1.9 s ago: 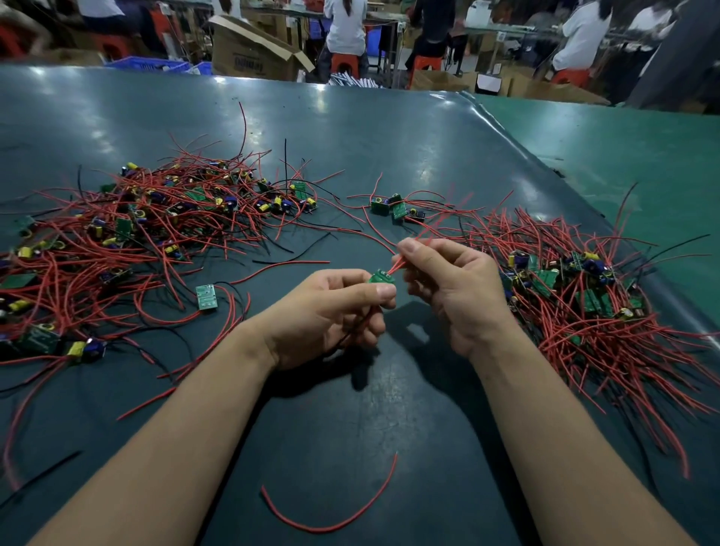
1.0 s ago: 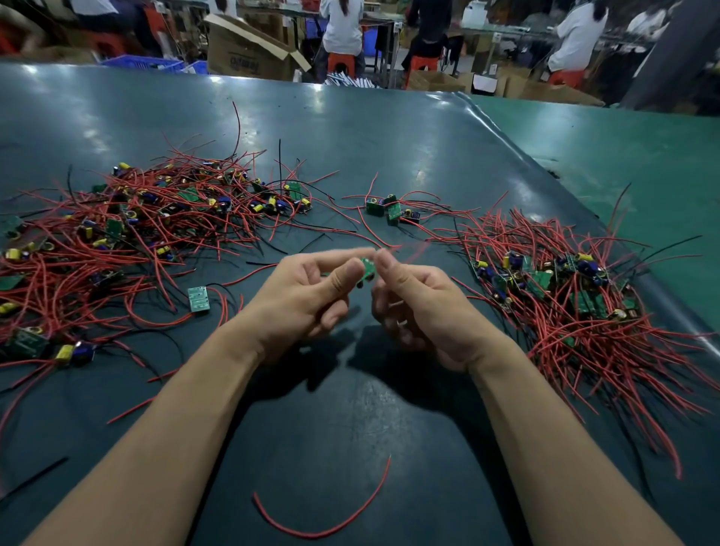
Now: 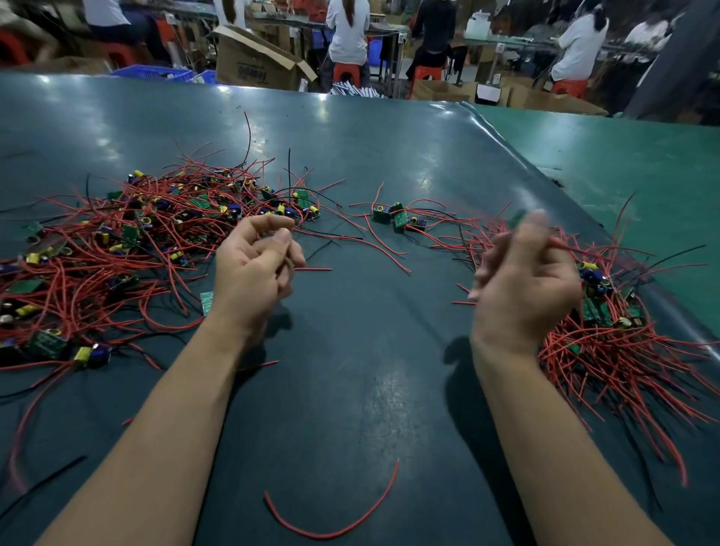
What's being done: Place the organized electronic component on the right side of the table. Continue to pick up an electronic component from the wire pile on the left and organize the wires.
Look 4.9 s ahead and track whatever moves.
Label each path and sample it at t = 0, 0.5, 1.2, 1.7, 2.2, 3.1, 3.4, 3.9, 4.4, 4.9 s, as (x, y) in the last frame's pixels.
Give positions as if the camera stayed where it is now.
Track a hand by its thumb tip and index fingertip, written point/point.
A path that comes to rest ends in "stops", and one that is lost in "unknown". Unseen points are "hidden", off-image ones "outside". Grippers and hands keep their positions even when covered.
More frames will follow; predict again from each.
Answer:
green circuit board with red and black wires: (520, 221) (568, 274) stops
green circuit board with red and black wires: hidden hidden hidden hidden hidden (387, 246) (390, 260) (397, 257) (384, 255) (372, 252)
green circuit board with looped red wires: (207, 302) (207, 302) (209, 307) (243, 323) stops
left hand: (290, 234)/(294, 227) (329, 260)/(328, 259) (205, 218)/(177, 204) (219, 239)/(197, 220) (300, 240)/(249, 238) (382, 243)/(378, 233) (374, 255)/(379, 251) (386, 258)/(387, 254) (385, 262)/(380, 253) (375, 262)/(371, 248)
right hand: (537, 211)/(501, 244) (501, 235)/(466, 249) (423, 243)/(405, 273) (417, 243)/(399, 277) (416, 248)/(399, 279) (409, 245)/(402, 244) (404, 256)/(403, 259) (411, 254)/(410, 249) (422, 246)/(414, 257) (496, 235)/(478, 240)

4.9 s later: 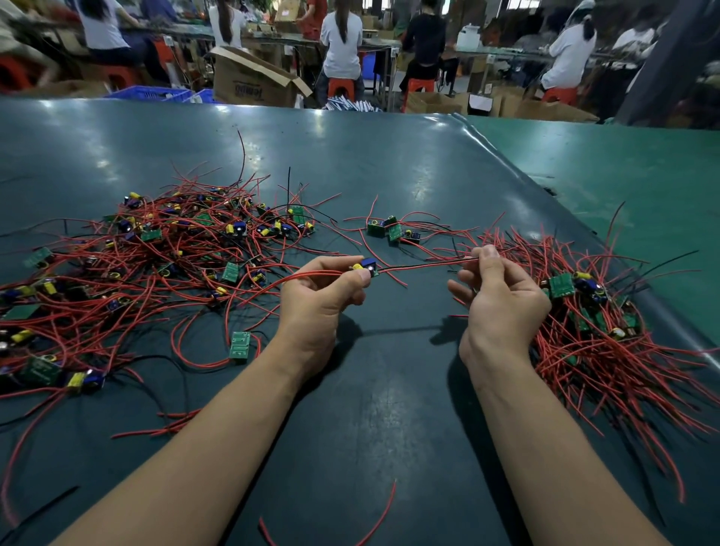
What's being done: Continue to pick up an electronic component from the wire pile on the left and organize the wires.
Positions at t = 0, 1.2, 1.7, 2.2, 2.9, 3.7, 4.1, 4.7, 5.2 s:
green circuit board with red and black wires: (366, 268) (371, 277) (375, 281) (407, 276) (528, 278) stops
green circuit board with red and black wires: hidden hidden hidden hidden hidden hidden (397, 273) (379, 268) (387, 302)
left hand: (369, 278)/(364, 265) (387, 283)/(375, 258) (390, 286)/(374, 266) (370, 275)/(367, 257) (296, 275)/(289, 273) (397, 287)/(413, 261) (393, 289)/(396, 273) (370, 267)/(379, 270) (395, 291)/(381, 306)
right hand: (488, 248)/(471, 253) (401, 256)/(393, 260) (498, 245)/(469, 255) (386, 269)/(380, 289) (486, 247)/(467, 252) (381, 283)/(374, 267) (407, 256)/(389, 256) (405, 261)/(395, 262) (412, 255)/(421, 267)

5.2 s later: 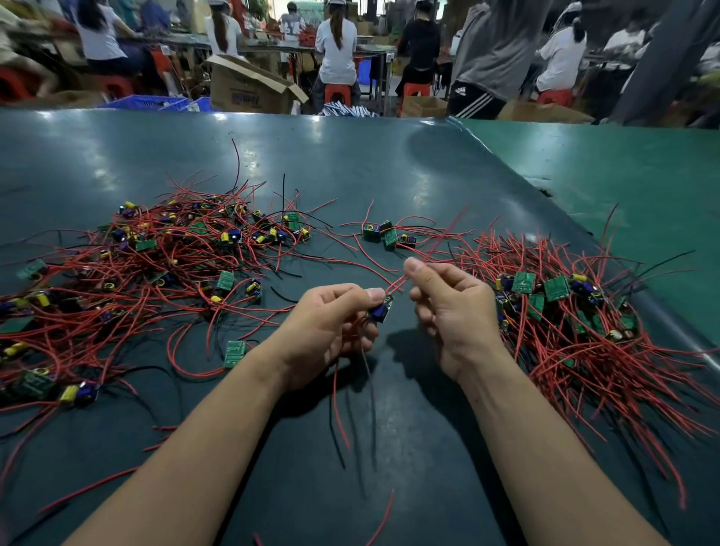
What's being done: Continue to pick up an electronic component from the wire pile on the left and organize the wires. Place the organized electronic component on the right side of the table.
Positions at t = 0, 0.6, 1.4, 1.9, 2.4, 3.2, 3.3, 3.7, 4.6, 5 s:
green circuit board with red and black wires: (381, 308) (378, 341) (386, 321) (393, 328) (389, 342) (356, 268) (357, 270) (369, 280) (327, 250) (375, 284)
left hand: (389, 297)/(375, 313) (384, 329)/(361, 337) (388, 311)/(375, 326) (396, 319)/(386, 336) (392, 330)/(376, 345) (365, 279)/(356, 271) (368, 283)/(358, 277) (382, 289)/(364, 297) (340, 263)/(325, 271) (361, 282)/(365, 296)
right hand: (406, 260)/(415, 272) (450, 254)/(454, 276) (403, 267)/(395, 288) (406, 268)/(405, 289) (447, 254)/(446, 271) (360, 302)/(353, 288) (365, 281)/(362, 293) (397, 263)/(390, 275) (471, 264)/(451, 269) (351, 284)/(350, 319)

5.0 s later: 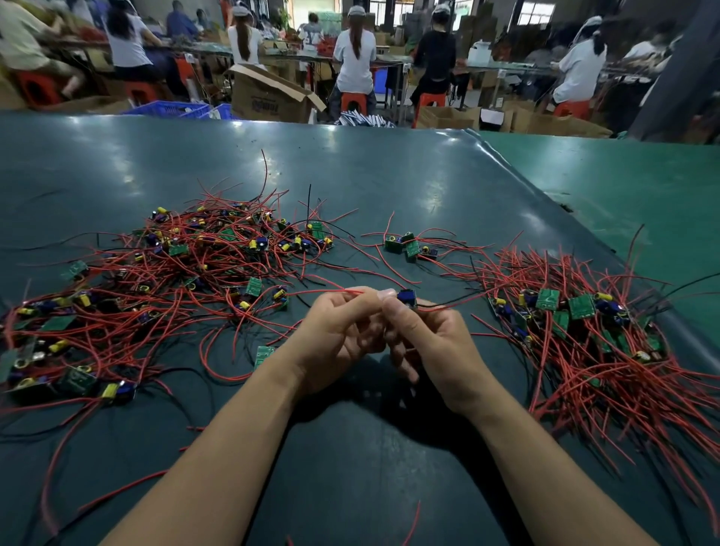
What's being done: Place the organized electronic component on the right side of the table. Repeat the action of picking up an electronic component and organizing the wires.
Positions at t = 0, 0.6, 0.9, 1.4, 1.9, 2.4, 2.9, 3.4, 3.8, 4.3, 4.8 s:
green circuit board with red and black wires: (406, 298) (417, 293) (473, 298) (566, 306) stops
green circuit board with red and black wires: hidden hidden hidden hidden (296, 269) (422, 300) (391, 300) (385, 292) (385, 288) (379, 286) (350, 277)
left hand: (390, 295)/(393, 308) (326, 253)/(359, 268) (282, 248)/(323, 262) (296, 305)/(280, 293) (295, 270)/(298, 252) (396, 301)/(390, 302) (393, 299)/(392, 299) (387, 298)/(378, 283) (384, 289)/(381, 282) (378, 287)/(377, 283) (342, 258)/(343, 263)
right hand: (384, 298)/(380, 332) (401, 291)/(402, 350) (510, 266)/(476, 307) (466, 272)/(445, 284) (424, 283)/(409, 298) (424, 275)/(415, 282) (404, 286)/(404, 286) (397, 293)/(400, 300) (464, 267)/(450, 275) (473, 275)/(464, 281) (434, 293)/(435, 291)

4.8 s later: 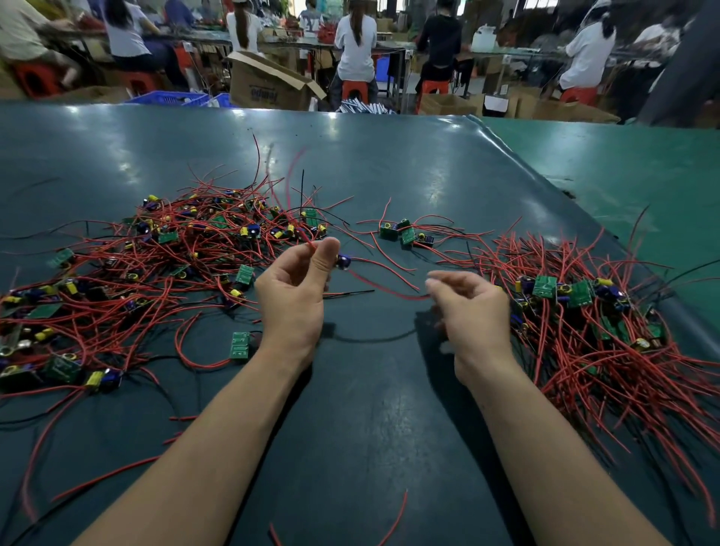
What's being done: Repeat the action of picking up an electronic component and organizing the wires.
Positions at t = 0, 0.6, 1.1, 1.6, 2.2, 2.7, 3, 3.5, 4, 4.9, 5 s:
green circuit board with red and black wires: (340, 261) (387, 332) (384, 327) (381, 334) (381, 332) (388, 290) (419, 272) (567, 255) (552, 262) stops
green circuit board with red and black wires: (244, 276) (244, 276) (244, 276) (244, 276) (244, 276) (244, 276) (244, 276) hidden hidden (392, 281) (404, 276)
left hand: (332, 241)/(333, 247) (410, 299)/(402, 315) (396, 299)/(398, 324) (394, 310)/(389, 335) (403, 307)/(395, 332) (381, 270)/(397, 280) (376, 290)/(381, 292) (308, 269)/(304, 247) (254, 279)/(248, 262) (387, 292)/(390, 265) (389, 295)/(383, 268)
right hand: (429, 279)/(430, 276) (390, 275)/(379, 293) (404, 276)/(406, 258) (430, 268)/(435, 249) (449, 262)/(450, 243) (381, 283)/(386, 308) (401, 267)/(407, 296) (551, 242)/(524, 262) (440, 254)/(421, 274) (398, 268)/(394, 268) (409, 265)/(406, 262)

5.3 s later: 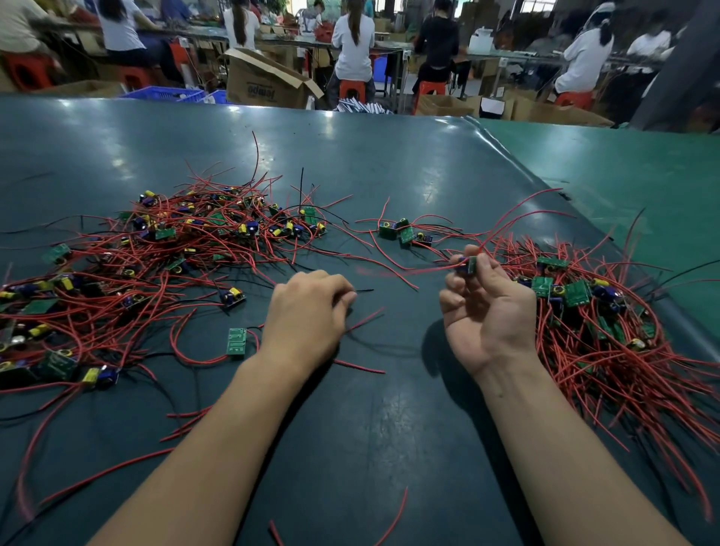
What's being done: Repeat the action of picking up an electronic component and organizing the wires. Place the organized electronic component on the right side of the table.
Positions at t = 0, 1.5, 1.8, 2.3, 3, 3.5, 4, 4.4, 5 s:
green circuit board with red and black wires: (468, 267) (382, 282) (380, 283) (387, 289) (369, 274) (382, 284) (384, 288) (359, 268) (359, 266)
left hand: (352, 284)/(350, 283) (388, 288)/(380, 283) (385, 289)/(379, 286) (392, 298)/(386, 292) (381, 281)/(378, 277) (390, 293)/(382, 285) (391, 297)/(383, 290) (367, 275)/(359, 264) (360, 273)/(354, 252)
right hand: (469, 257)/(465, 250) (447, 257)/(431, 265) (458, 262)/(454, 262) (480, 259)/(483, 243) (502, 264)/(506, 253) (411, 270)/(422, 260) (431, 265)/(444, 261) (494, 257)/(525, 251) (368, 285)/(365, 259)

